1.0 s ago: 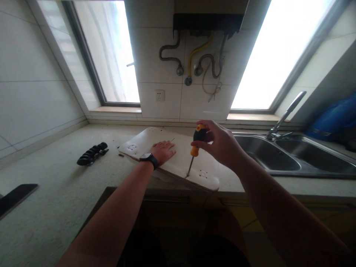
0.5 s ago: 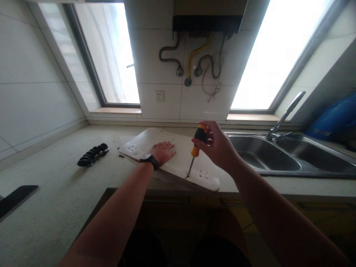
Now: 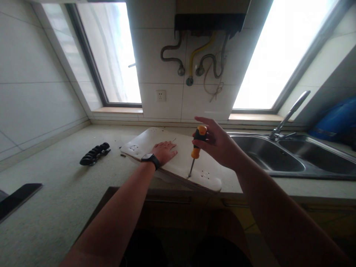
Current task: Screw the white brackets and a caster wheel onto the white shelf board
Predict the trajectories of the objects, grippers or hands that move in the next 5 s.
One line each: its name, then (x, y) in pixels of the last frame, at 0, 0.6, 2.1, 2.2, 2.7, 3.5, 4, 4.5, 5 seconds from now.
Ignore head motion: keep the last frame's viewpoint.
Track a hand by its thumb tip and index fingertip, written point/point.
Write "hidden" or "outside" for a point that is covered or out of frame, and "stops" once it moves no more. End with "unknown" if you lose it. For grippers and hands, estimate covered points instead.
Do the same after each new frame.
orange and black screwdriver: (196, 151) (195, 151) (188, 149) (187, 150) (190, 149) (191, 149) stops
right hand: (194, 143)/(195, 121) (194, 146)/(192, 126) (183, 142)/(179, 121) (183, 143)/(176, 127) (184, 144)/(183, 124) (185, 142)/(185, 125) (191, 142)/(187, 126) (194, 143)/(185, 124) (190, 142)/(190, 123)

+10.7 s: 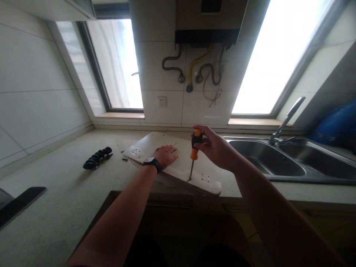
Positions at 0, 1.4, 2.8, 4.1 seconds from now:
orange and black screwdriver: (194, 154) (194, 155) (237, 181) (232, 183)
left hand: (178, 156)/(177, 149) (178, 156)/(176, 149) (179, 159)/(182, 154) (201, 200)/(213, 208)
right hand: (195, 146)/(193, 129) (192, 147)/(194, 131) (234, 164)/(236, 164) (229, 166)/(230, 163)

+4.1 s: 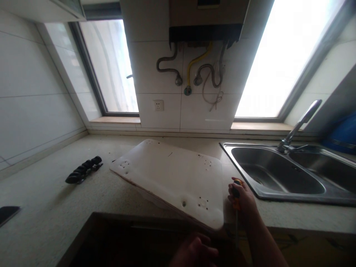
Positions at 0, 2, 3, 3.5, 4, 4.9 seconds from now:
white shelf board: (171, 177) hidden (168, 178) (168, 180) (168, 180) (164, 179)

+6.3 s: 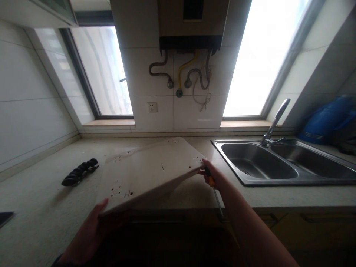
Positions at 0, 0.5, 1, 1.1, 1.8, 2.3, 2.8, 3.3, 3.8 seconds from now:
white shelf board: (150, 170) (158, 168) (172, 165) stops
orange and black screwdriver: (212, 182) (222, 194) (235, 207) (234, 206) (246, 216) (243, 210) (200, 204) (184, 191) (182, 191)
small dark screw: (111, 171) (111, 171) (111, 171) (111, 171) (111, 171) (109, 171) (134, 181) (140, 195) (139, 193)
left hand: (113, 203)/(118, 202) (117, 195)/(123, 197) (129, 181)/(133, 189) (129, 179)/(134, 189) (110, 173)/(113, 167) (113, 170)/(113, 169) (133, 181)/(134, 181) (138, 196)/(140, 194) (138, 197)/(141, 194)
right hand: (203, 160)/(202, 168) (210, 169)/(210, 174) (223, 177)/(223, 184) (224, 176)/(224, 183) (240, 190)/(241, 190) (239, 184)/(242, 185) (210, 182)/(215, 178) (204, 181)/(205, 180) (203, 186)/(206, 182)

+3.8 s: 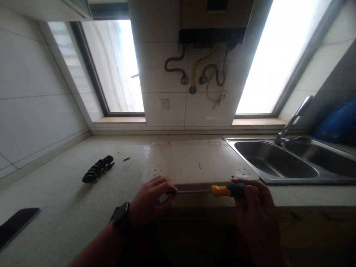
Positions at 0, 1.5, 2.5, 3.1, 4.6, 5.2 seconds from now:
orange and black screwdriver: (218, 191) (216, 177) (190, 159) (174, 156) (180, 154) (164, 158)
small dark screw: (174, 192) (176, 173) (169, 178) (163, 177) (164, 177) (160, 179)
left hand: (173, 196)/(176, 194) (142, 166)/(147, 166) unknown
right hand: (246, 186)/(244, 181) (232, 175)/(237, 172) (198, 154)/(199, 141) (178, 152)/(177, 138) (184, 148)/(185, 133) (166, 150)/(156, 132)

